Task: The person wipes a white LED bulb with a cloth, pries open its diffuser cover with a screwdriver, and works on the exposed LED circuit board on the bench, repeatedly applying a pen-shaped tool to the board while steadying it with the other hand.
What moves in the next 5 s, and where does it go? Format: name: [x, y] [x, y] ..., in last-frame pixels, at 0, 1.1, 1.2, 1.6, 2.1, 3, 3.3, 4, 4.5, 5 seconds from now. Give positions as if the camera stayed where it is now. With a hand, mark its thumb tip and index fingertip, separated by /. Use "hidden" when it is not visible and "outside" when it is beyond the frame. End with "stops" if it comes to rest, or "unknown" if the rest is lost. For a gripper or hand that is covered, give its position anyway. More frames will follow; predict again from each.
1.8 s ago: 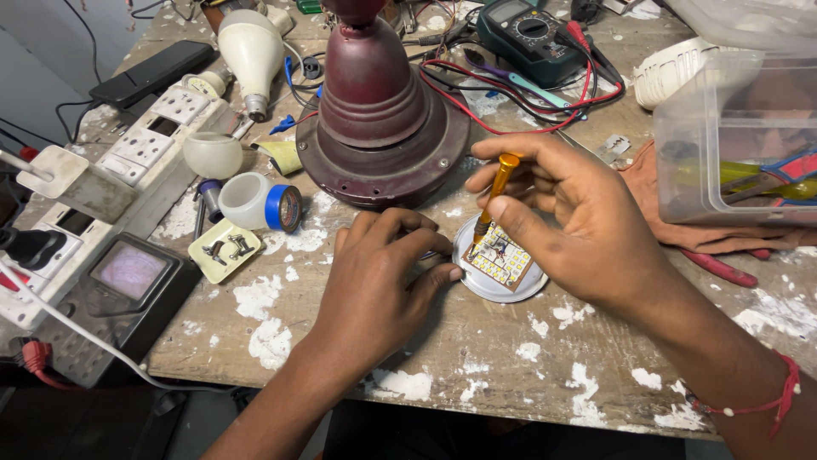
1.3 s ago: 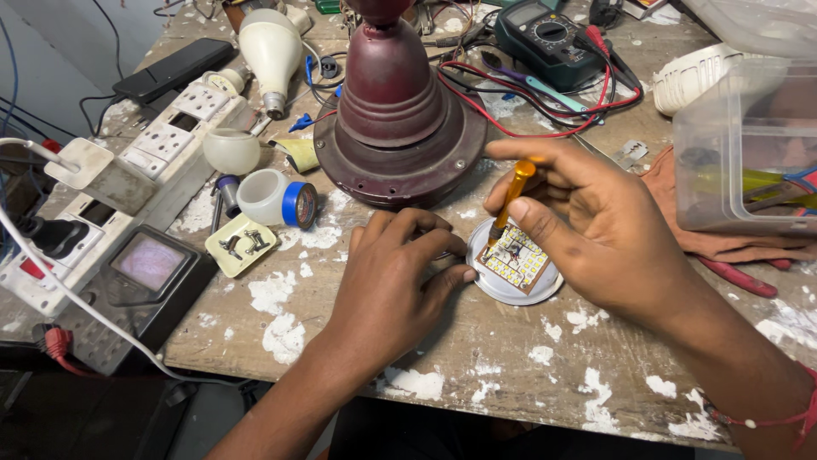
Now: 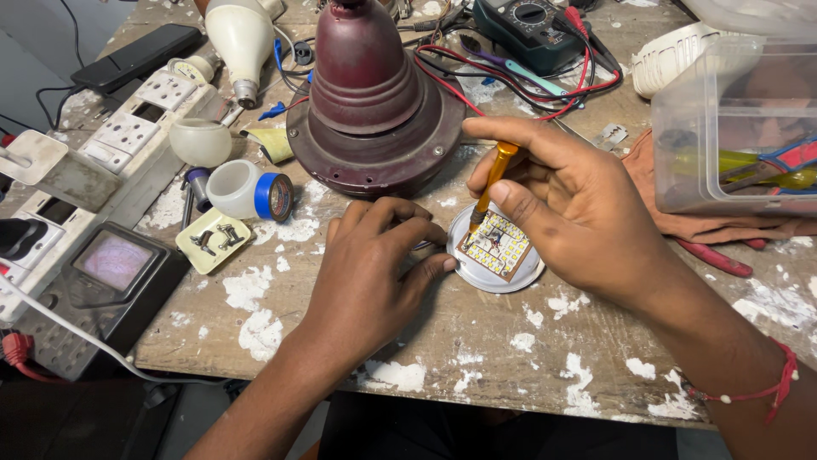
small gold precision screwdriver: [490, 188] [520, 162] [534, 146] [516, 157] [466, 174] [412, 213] [403, 217] [393, 216] [403, 209] [225, 215]
LED circuit board on round white base: [497, 248] [497, 245] [496, 245] [494, 244] [494, 244] [496, 245] [492, 250] [475, 256] [488, 244] [488, 244]
left hand: [454, 268]/[441, 243] [451, 267]/[438, 241] [452, 267]/[438, 244] [427, 224]/[397, 169] [401, 202]/[404, 172] [424, 217]/[407, 200] [419, 219]/[401, 200] [407, 222]/[389, 201] [416, 217]/[403, 192] [235, 211]/[219, 204]
right hand: [491, 196]/[468, 128] [505, 173]/[507, 97] [520, 158]/[532, 79] [512, 153]/[536, 128] [488, 175]/[511, 168] [481, 250]/[475, 234] [469, 253]/[470, 240] [470, 250]/[469, 245] [474, 208]/[475, 185] [440, 235]/[430, 196]

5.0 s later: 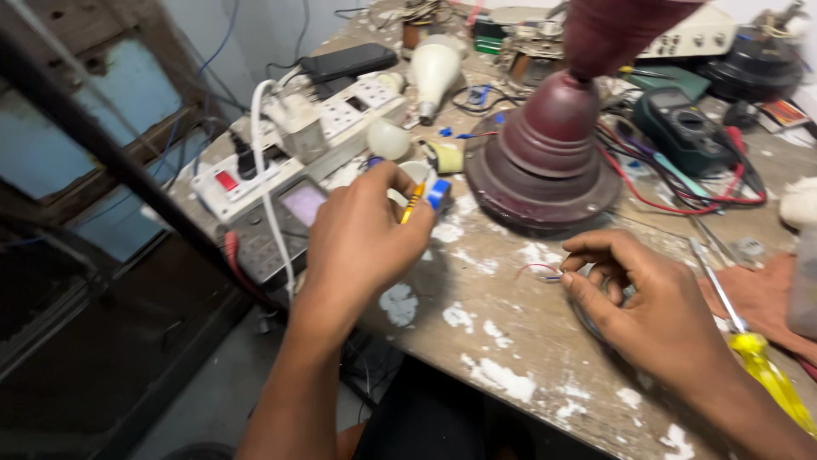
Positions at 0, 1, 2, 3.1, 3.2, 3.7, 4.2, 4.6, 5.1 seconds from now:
small gold precision screwdriver: [412, 204] [442, 237] [649, 217] [723, 240] [700, 251] [710, 267] [709, 262] [697, 268] [690, 270]
LED circuit board on round white base: [600, 304] [600, 304] [600, 304] [635, 298] [637, 297] [635, 296] [653, 286] stops
left hand: [427, 204]/[407, 194] [454, 246]/[447, 228] [589, 287]/[570, 239] [585, 308]/[575, 268] [576, 286]/[580, 239] [593, 331]/[604, 306] [583, 316]/[608, 290] [579, 322]/[610, 295] [576, 324]/[610, 298]
right hand: [570, 283]/[572, 247] [550, 268]/[553, 238] [687, 194]/[658, 202] [712, 256]/[700, 242] [694, 265]/[680, 251] [705, 281]/[690, 266] [695, 272]/[692, 256] [690, 274]/[679, 265] [677, 275]/[667, 268]

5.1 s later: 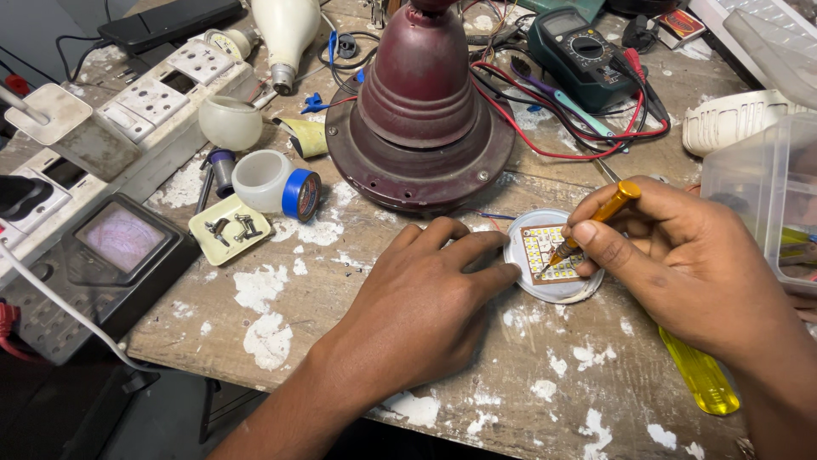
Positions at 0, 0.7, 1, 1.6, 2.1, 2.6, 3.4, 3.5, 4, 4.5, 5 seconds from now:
small gold precision screwdriver: [594, 225] [594, 240] [585, 229] [589, 244] [576, 227] [577, 246] [602, 251] [598, 257] [587, 242] stops
right hand: [581, 234]/[572, 225] [583, 257]/[569, 255] [561, 250]/[551, 232] [575, 263]/[561, 244] [565, 237]/[568, 179] [560, 245]/[562, 198] [577, 265]/[563, 219] [583, 270]/[567, 227] [581, 253]/[562, 203] [584, 244]/[560, 184] [566, 259]/[554, 193]

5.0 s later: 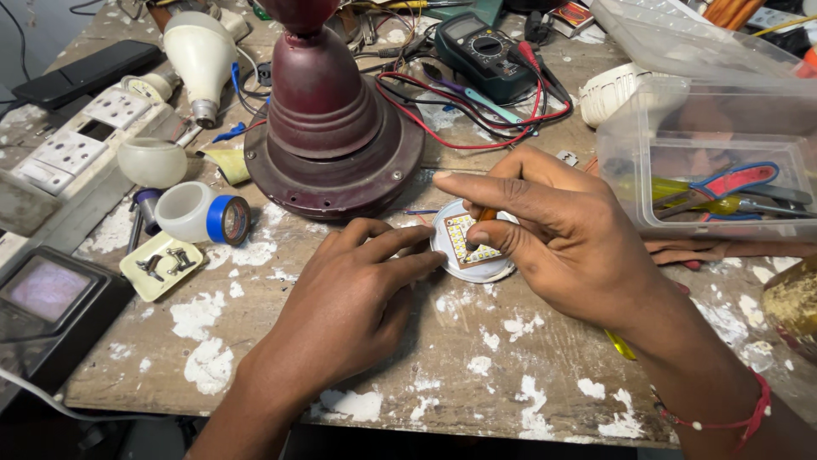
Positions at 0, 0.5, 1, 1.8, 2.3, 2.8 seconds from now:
small gold precision screwdriver: [484, 220] [485, 207] [485, 208] [486, 210] [480, 207] [396, 203]
left hand: [409, 304]/[438, 258] [407, 308]/[437, 258] [409, 304]/[436, 255] [411, 304]/[438, 256] [437, 272]/[424, 231] [393, 232]/[382, 227]
right hand: [470, 237]/[444, 179] [478, 223]/[461, 181] [488, 228]/[464, 169] [495, 212]/[468, 167] [504, 192]/[498, 144] [475, 248]/[474, 226]

